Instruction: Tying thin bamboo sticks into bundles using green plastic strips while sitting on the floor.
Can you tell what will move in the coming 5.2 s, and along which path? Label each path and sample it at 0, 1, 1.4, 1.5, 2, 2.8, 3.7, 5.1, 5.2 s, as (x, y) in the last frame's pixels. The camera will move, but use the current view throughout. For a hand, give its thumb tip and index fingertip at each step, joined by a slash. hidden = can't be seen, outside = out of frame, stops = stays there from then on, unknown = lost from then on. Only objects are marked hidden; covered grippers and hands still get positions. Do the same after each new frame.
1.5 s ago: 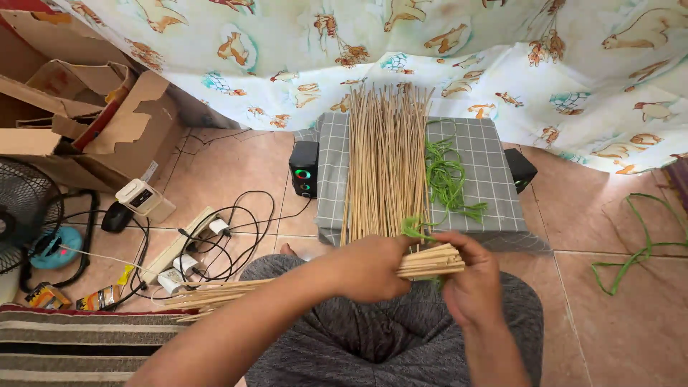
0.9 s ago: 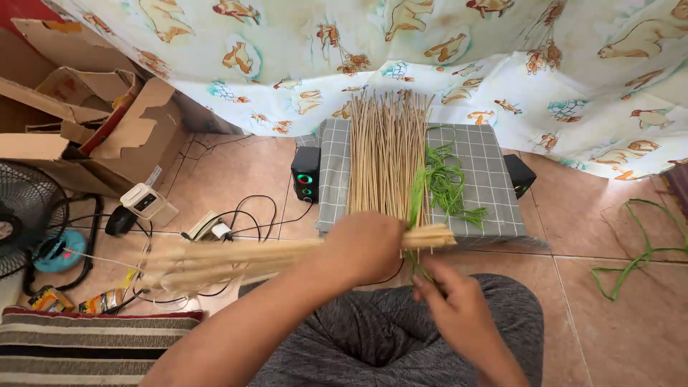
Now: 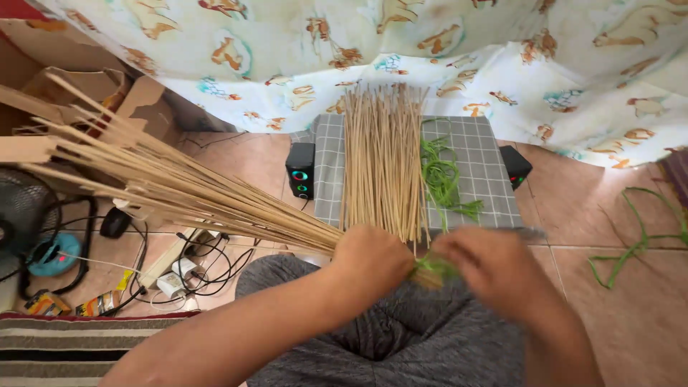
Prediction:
bundle of bamboo sticks: (253, 213) (236, 239) (273, 242) (253, 231) (250, 236) (255, 223) (280, 265) (359, 318) (360, 319)
green plastic strip: (432, 266) (405, 237) (406, 229) (398, 223) (387, 206) (413, 257) (404, 249) (399, 242) (399, 249)
left hand: (391, 261)/(377, 263) (374, 243)/(368, 245) (376, 229)/(373, 237) (369, 221)/(368, 229) (360, 211)/(360, 214) (384, 249)/(374, 253) (399, 257)/(380, 244) (398, 244)/(406, 250) (406, 248)/(410, 249)
right hand: (446, 257)/(436, 249) (422, 304)/(413, 295) (417, 274)/(414, 272) (410, 279)/(401, 284) (398, 261)/(392, 268) (429, 245)/(417, 237) (418, 258)/(416, 252) (415, 239)/(405, 216) (405, 241)/(394, 221)

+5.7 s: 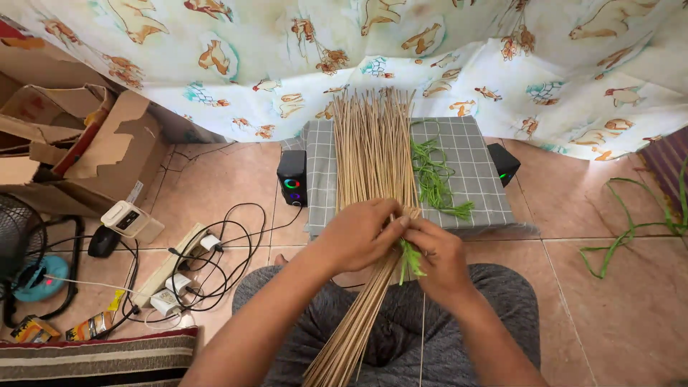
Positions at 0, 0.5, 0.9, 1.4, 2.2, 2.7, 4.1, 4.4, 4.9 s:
bundle of bamboo sticks: (365, 306) (370, 307) (372, 304) (378, 303) (383, 300) (376, 301) (320, 266) (320, 227) (336, 229)
green plastic strip: (409, 255) (425, 245) (429, 223) (445, 220) (436, 221) (422, 220) (323, 159) (302, 123) (331, 137)
single thin bamboo stick: (423, 317) (423, 317) (423, 317) (423, 317) (423, 317) (423, 317) (424, 309) (484, 284) (394, 188)
left hand: (403, 216)/(394, 224) (398, 221)/(408, 234) (411, 236)/(412, 226) (419, 232)/(423, 226) (416, 241)/(420, 246) (412, 232)/(414, 234) (336, 219)/(343, 206) (325, 172)/(331, 164) (356, 188)/(359, 185)
right hand: (408, 240)/(398, 226) (408, 237)/(400, 228) (421, 215)/(424, 244) (432, 218)/(427, 248) (427, 250)/(439, 232) (424, 241)/(421, 244) (423, 310)/(430, 275) (495, 331)/(492, 298) (402, 199)/(402, 181)

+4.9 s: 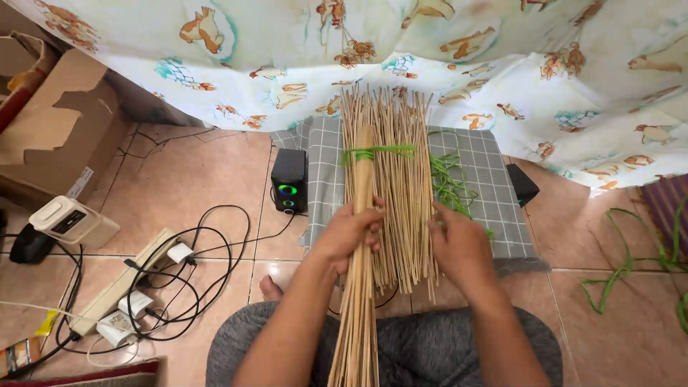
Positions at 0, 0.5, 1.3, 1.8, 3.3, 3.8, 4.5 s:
bundle of bamboo sticks: (361, 263) (407, 318) (521, 205) (497, 188) stops
green plastic strip: (365, 154) (428, 222) (519, 322) (475, 257) (504, 245) stops
left hand: (383, 213)/(383, 207) (441, 273)/(434, 243) (330, 187)/(331, 183) (367, 207)/(348, 190) (369, 214)/(349, 186) stops
right hand: (432, 228)/(431, 206) (457, 201)/(448, 204) (521, 261)/(534, 246) (492, 230)/(504, 218) (389, 242)/(386, 219) (387, 249)/(388, 221) (390, 244)/(379, 229)

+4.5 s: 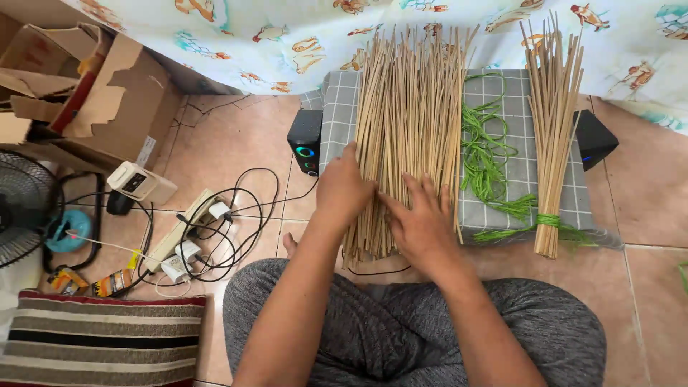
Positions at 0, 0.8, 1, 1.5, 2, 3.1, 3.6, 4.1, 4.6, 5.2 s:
bundle of bamboo sticks: hidden hidden hidden (360, 161) (370, 152) (359, 164) (352, 128) (345, 104) (363, 95) (347, 90)
left hand: (375, 187)/(350, 149) (371, 183)/(348, 151) (370, 183)/(348, 148) (372, 181)/(350, 150) (371, 173)/(354, 143) (377, 173)/(372, 174) (377, 159)/(373, 148) (359, 137)/(350, 147) (357, 156)/(348, 141) (353, 143)/(344, 141)
right hand: (392, 216)/(382, 198) (379, 218)/(385, 199) (382, 220)/(385, 197) (379, 220)/(381, 201) (380, 222)/(383, 204) (384, 219)/(382, 199) (381, 219)/(382, 198) (399, 205)/(411, 184) (437, 214)/(452, 191) (459, 211)/(470, 198)

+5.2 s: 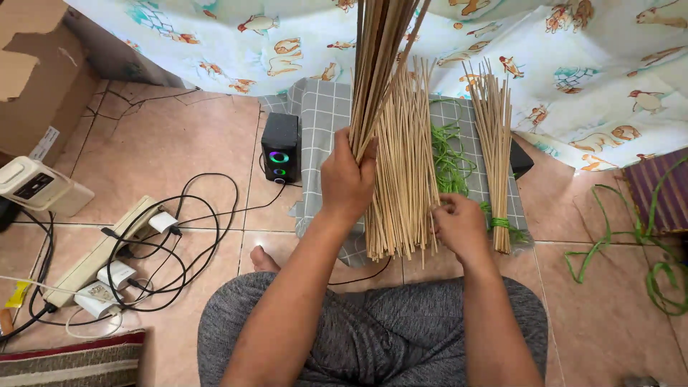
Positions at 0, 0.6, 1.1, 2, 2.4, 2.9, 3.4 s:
bundle of bamboo sticks: (373, 91) (383, 92) (357, 104) (352, 110) (356, 110) (500, 140) (451, 106)
left hand: (374, 143)/(360, 140) (378, 144)/(365, 143) (385, 145)/(384, 141) (397, 155)/(394, 138) (406, 163)/(404, 153) (414, 189)/(417, 181) (389, 186)/(380, 182)
right hand: (439, 211)/(442, 201) (458, 204)/(461, 196) (520, 240)/(524, 220) (435, 210)/(401, 195) (428, 209)/(399, 204) (404, 161)/(449, 109) (358, 144)/(370, 137)

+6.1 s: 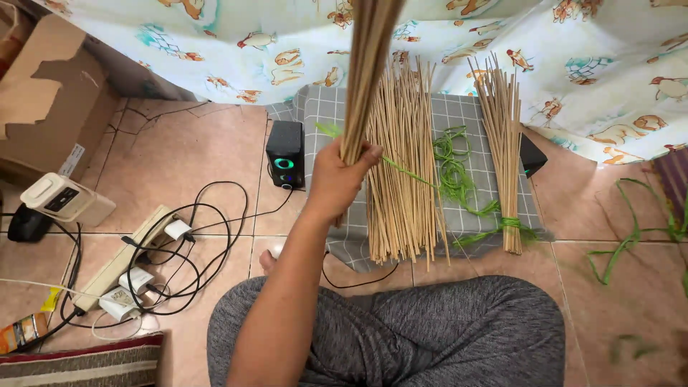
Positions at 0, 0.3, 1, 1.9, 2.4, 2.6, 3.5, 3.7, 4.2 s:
bundle of bamboo sticks: (360, 102) (324, 97) (355, 105) (344, 100) (339, 105) (341, 102) (354, 117) (344, 118) (353, 124)
green plastic strip: (425, 183) (437, 263) (411, 262) (450, 293) (442, 276) (449, 270) (458, 264) (457, 259) (482, 289)
left hand: (374, 149)/(368, 153) (362, 148)/(359, 146) (376, 163)/(372, 164) (366, 157)/(365, 162) (368, 154)/(364, 163) (366, 150)/(366, 159) (387, 163)/(390, 157) (392, 162)/(398, 163) (417, 193)/(420, 197)

